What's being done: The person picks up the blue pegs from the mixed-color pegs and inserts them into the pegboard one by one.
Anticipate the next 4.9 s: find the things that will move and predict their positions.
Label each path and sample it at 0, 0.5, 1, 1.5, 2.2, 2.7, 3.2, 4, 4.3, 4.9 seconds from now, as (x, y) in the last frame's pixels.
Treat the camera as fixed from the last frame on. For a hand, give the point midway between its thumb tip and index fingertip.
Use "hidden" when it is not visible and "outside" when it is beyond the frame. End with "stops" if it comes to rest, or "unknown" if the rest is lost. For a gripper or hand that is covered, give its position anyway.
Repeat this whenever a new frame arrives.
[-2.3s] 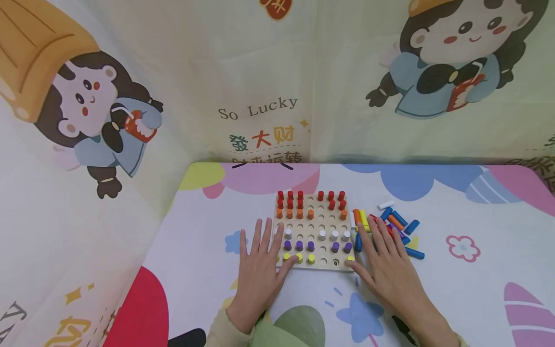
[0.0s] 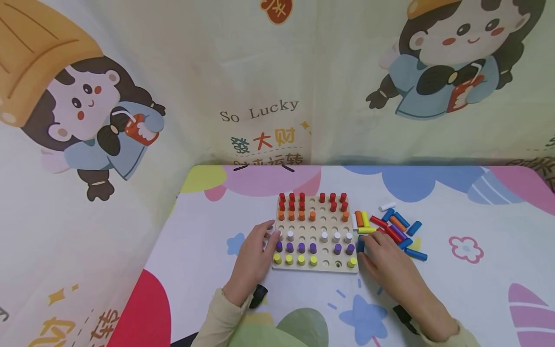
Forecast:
blue peg: (361, 246) (359, 248) (360, 248) (363, 247) (366, 245) (366, 239) (369, 237) (368, 235) (368, 232) (366, 225)
right hand: (361, 254) (359, 254) (359, 255) (364, 255) (367, 251) (369, 246) (368, 245) (365, 239) (366, 235) (362, 231)

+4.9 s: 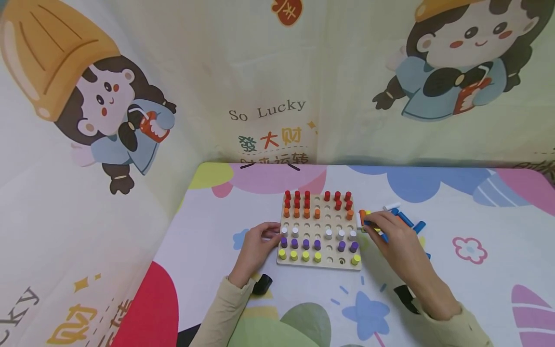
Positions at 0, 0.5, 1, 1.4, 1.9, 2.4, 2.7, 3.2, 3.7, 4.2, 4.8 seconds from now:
blue peg: (370, 224) (363, 221) (355, 214) (348, 209) (338, 208) (326, 207) (319, 208) (309, 209) (304, 209) (298, 211) (292, 212)
right hand: (366, 229) (358, 225) (350, 220) (343, 216) (332, 213) (320, 213) (314, 215) (303, 215) (298, 216) (293, 218) (287, 219)

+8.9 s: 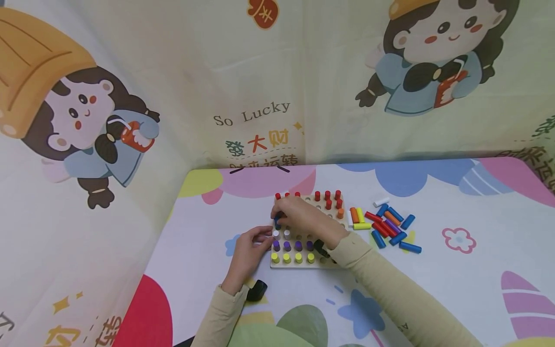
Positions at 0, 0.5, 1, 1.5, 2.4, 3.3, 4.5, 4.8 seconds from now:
right hand: (273, 224) (274, 224) (273, 225) (272, 227) (283, 224) (318, 219) (354, 221) (362, 224)

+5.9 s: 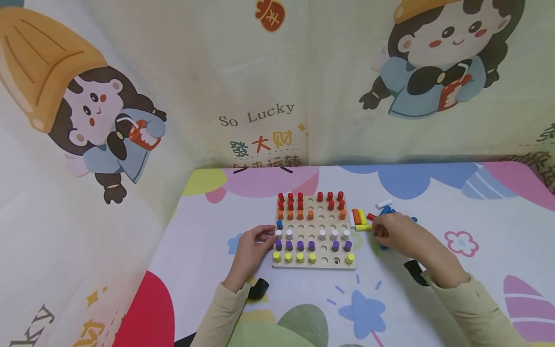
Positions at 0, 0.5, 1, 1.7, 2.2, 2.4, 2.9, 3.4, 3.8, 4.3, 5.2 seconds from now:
blue peg: (382, 244) (377, 242) (371, 238) (370, 229) (369, 223) (367, 220) (362, 217) (352, 215) (344, 214) (335, 214) (319, 214)
right hand: (376, 241) (374, 243) (369, 245) (369, 236) (368, 229) (367, 226) (361, 221) (353, 218) (344, 216) (336, 217) (319, 217)

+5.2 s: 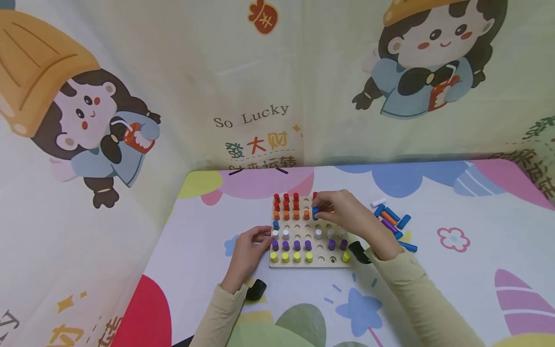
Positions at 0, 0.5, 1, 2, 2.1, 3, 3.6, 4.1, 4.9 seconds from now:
blue peg: (315, 213) (309, 214) (302, 212) (291, 217) (290, 218) (287, 223) stops
right hand: (315, 216) (307, 217) (299, 216) (287, 220) (286, 221) (284, 227) (284, 227) (285, 229) (282, 225)

